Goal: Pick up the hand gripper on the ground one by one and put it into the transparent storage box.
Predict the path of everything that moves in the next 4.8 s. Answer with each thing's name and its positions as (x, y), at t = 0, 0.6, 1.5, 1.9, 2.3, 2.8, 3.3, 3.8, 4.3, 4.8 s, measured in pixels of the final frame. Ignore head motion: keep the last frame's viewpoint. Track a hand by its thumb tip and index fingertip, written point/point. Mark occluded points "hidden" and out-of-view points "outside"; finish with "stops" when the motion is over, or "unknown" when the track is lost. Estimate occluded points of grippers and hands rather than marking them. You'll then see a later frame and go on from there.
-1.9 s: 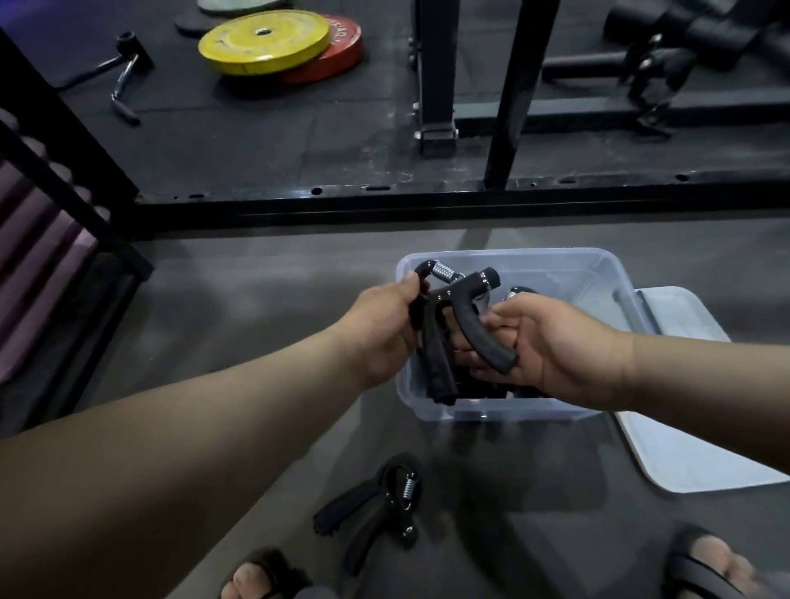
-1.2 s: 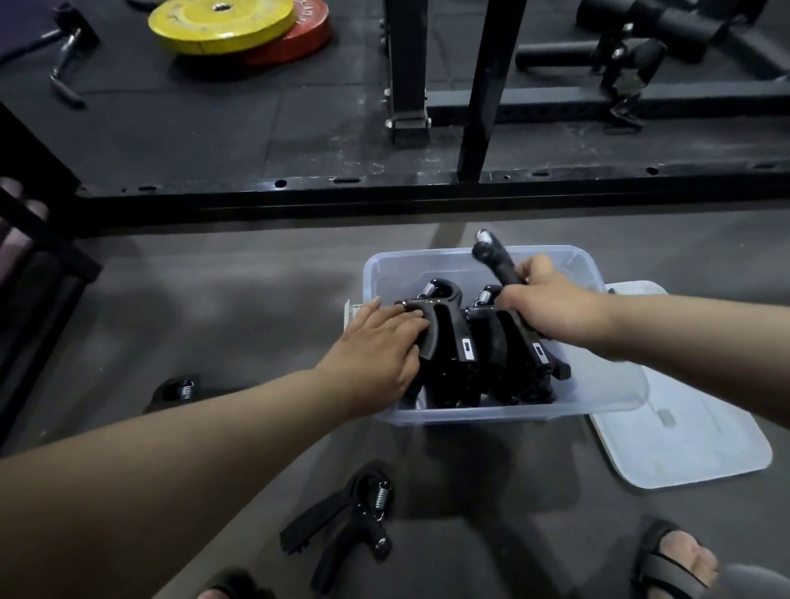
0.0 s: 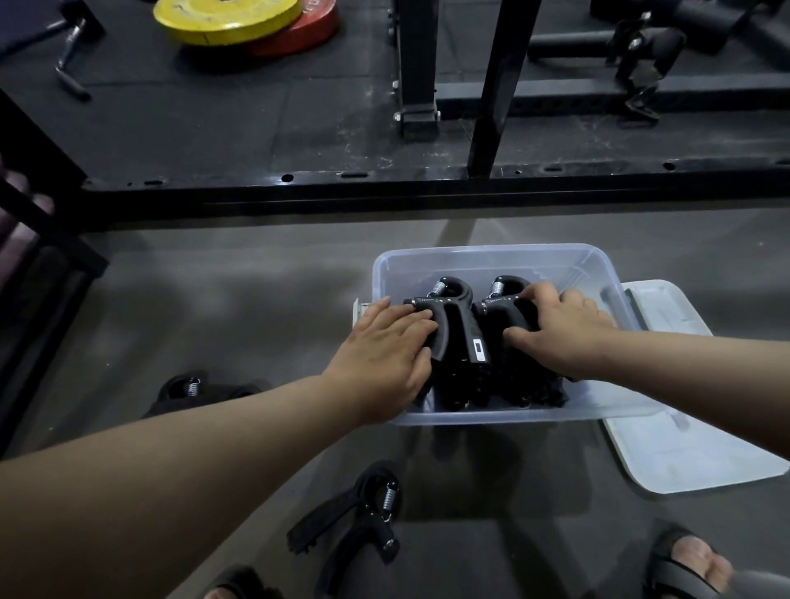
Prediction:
black hand gripper: hidden (225, 407) (225, 407) (225, 407) (225, 407) (210, 427) (235, 421) (237, 431) (260, 373) (335, 363)
left hand: (429, 348)/(431, 317) (428, 349)/(431, 320) (404, 346)/(414, 305) (351, 368)/(361, 319) (251, 410)/(248, 384) (273, 413)/(271, 388) (280, 441)/(272, 393) (290, 408)/(282, 401) (293, 314)/(300, 325) (334, 290)/(356, 305)
right hand: (503, 326)/(527, 293) (499, 328)/(527, 297) (430, 344)/(429, 296) (380, 341)/(377, 291) (353, 343)/(353, 293) (325, 355)/(333, 304) (332, 361)/(349, 323) (334, 364)/(348, 325) (345, 366)/(339, 327) (368, 342)/(376, 318)

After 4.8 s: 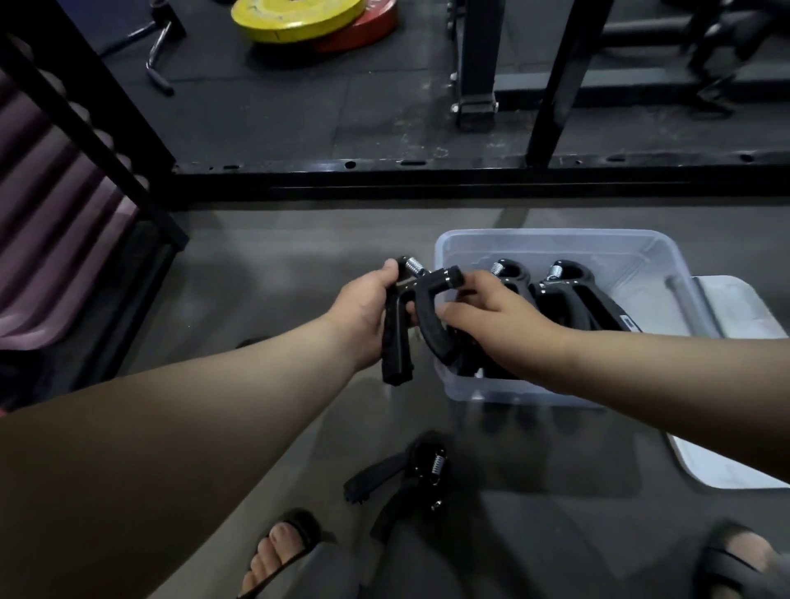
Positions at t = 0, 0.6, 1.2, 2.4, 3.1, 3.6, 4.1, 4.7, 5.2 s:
black hand gripper: (416, 309) (569, 249) (505, 269) (503, 297) (497, 291) (507, 287) stops
black hand gripper: (290, 352) (290, 352) (290, 352) (290, 352) (290, 352) (290, 352) (290, 352) (269, 356) (349, 249)
left hand: (399, 261)/(418, 277) (467, 282)/(472, 265) (482, 237)/(502, 247) (446, 297)/(448, 258) (445, 297)/(448, 257) (429, 318)/(429, 273) (302, 379)/(293, 358) (301, 371)/(286, 359) (359, 245)/(367, 264)
right hand: (435, 303)/(439, 287) (573, 240)/(566, 259) (545, 241)/(525, 242) (517, 322)/(521, 274) (515, 301)/(512, 274) (446, 299)/(433, 276) (403, 327)/(421, 294) (398, 326)/(414, 280) (413, 345)/(408, 313)

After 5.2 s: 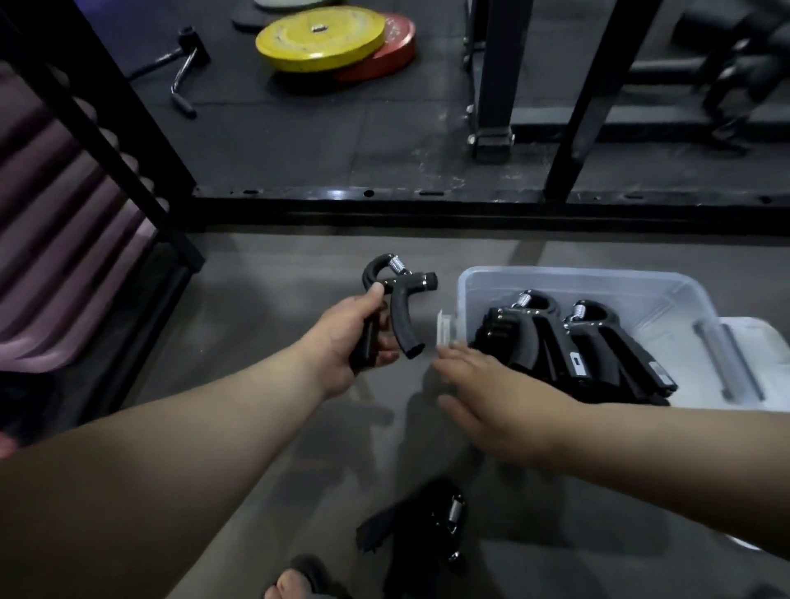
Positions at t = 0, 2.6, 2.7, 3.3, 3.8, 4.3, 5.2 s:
black hand gripper: (390, 306) hidden (655, 376) (648, 357) stops
black hand gripper: (255, 392) (255, 392) (255, 392) (255, 392) (255, 392) (255, 398) (285, 418)
left hand: (384, 286)/(391, 305) (510, 354)/(504, 333) (510, 355)/(504, 336) (505, 354)/(499, 330) (392, 381)/(378, 342) (270, 440)/(251, 401) (287, 428)/(278, 397)

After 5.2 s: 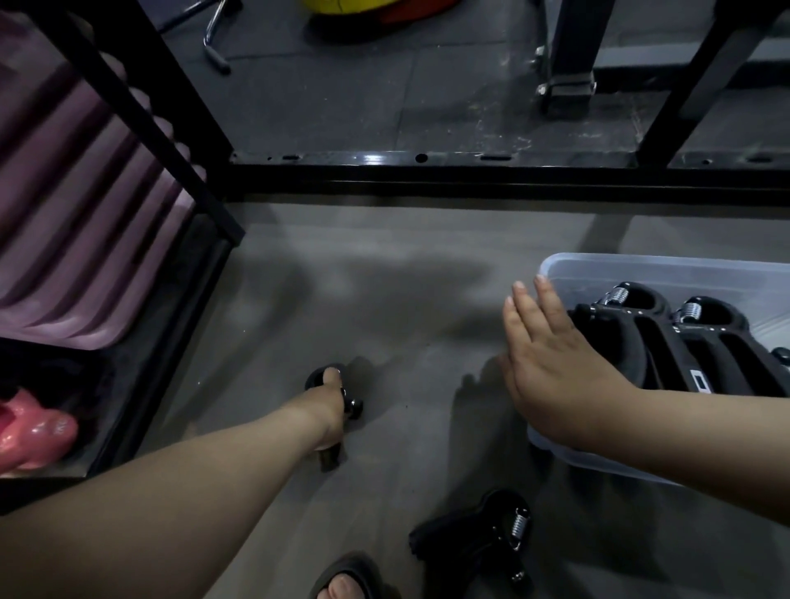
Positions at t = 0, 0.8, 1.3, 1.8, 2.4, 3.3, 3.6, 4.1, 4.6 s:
black hand gripper: (333, 405) (445, 324) (674, 342) outside (788, 359) (789, 370) stops
left hand: (335, 416)/(325, 381) (427, 317)/(444, 324) (597, 328)/(625, 334) (654, 351)/(665, 334) (607, 374)/(586, 307) (575, 373)/(570, 308) (562, 375)/(554, 311) (523, 375)/(509, 317) (487, 491)/(474, 462)
right hand: (505, 345)/(519, 300) (523, 382)/(505, 336) (638, 324)/(611, 338) outside outside/(788, 351) (648, 357)/(647, 306) (610, 353)/(606, 298) (527, 360)/(527, 295) (518, 380)/(522, 316)

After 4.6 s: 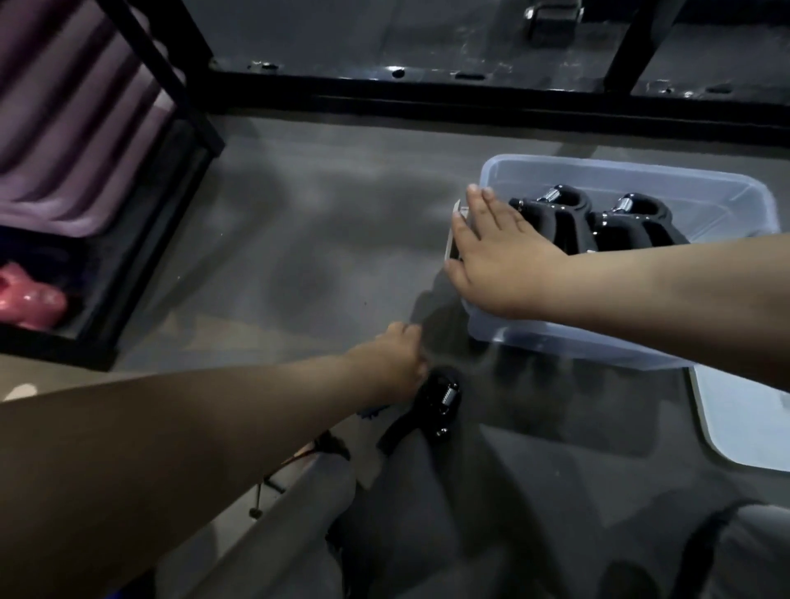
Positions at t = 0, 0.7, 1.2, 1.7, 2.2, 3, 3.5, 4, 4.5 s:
black hand gripper: (420, 405) (415, 402) (421, 398) (389, 256) (428, 173) (620, 156) (762, 213) (708, 255) (705, 264)
left hand: (420, 357)/(415, 340) (383, 401)/(384, 384) (385, 398)/(390, 372) (388, 281)/(393, 290) (430, 200)/(447, 202) (527, 192)/(540, 171) (543, 218)/(528, 185) stops
right hand: (449, 254)/(462, 205) (450, 258)/(463, 210) (453, 255)/(466, 208) (449, 253)/(462, 206) (457, 248)/(459, 206) (629, 178)/(616, 180) outside/(774, 228) (733, 262)/(718, 261) (723, 256)/(698, 257)

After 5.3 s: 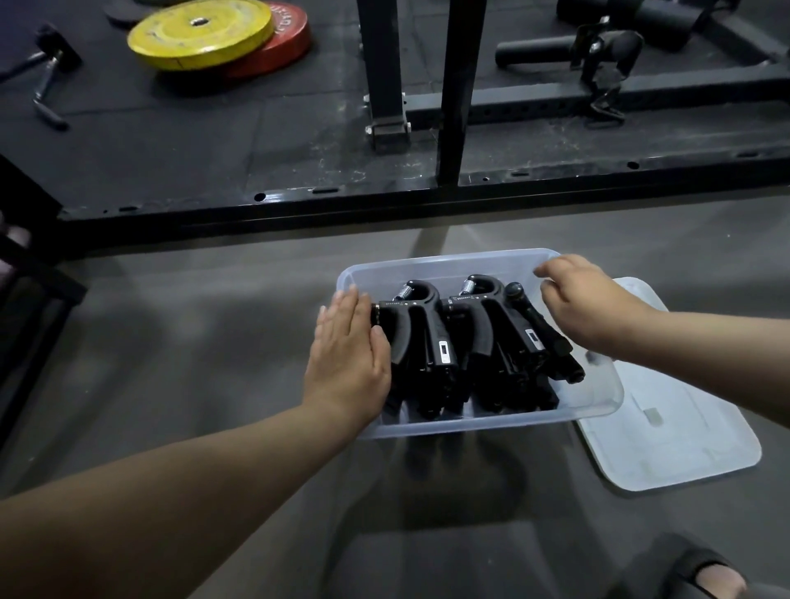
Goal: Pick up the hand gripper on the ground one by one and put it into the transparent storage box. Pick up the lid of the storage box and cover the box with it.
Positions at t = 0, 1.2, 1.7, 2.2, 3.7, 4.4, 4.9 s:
translucent white box lid: (654, 389) (654, 389) (650, 379) (650, 370) (650, 94) (499, 332) (481, 331)
left hand: (377, 328)/(364, 291) (380, 359)/(368, 328) (370, 350)/(358, 322) (369, 340)/(361, 317) (366, 356)/(356, 326) (346, 353)/(349, 347) (369, 336)/(338, 340)
right hand: (548, 280)/(540, 270) (668, 467)/(657, 428) (606, 473)/(616, 433) (631, 454)/(610, 421) outside (629, 249)/(600, 259) (585, 287)/(595, 254)

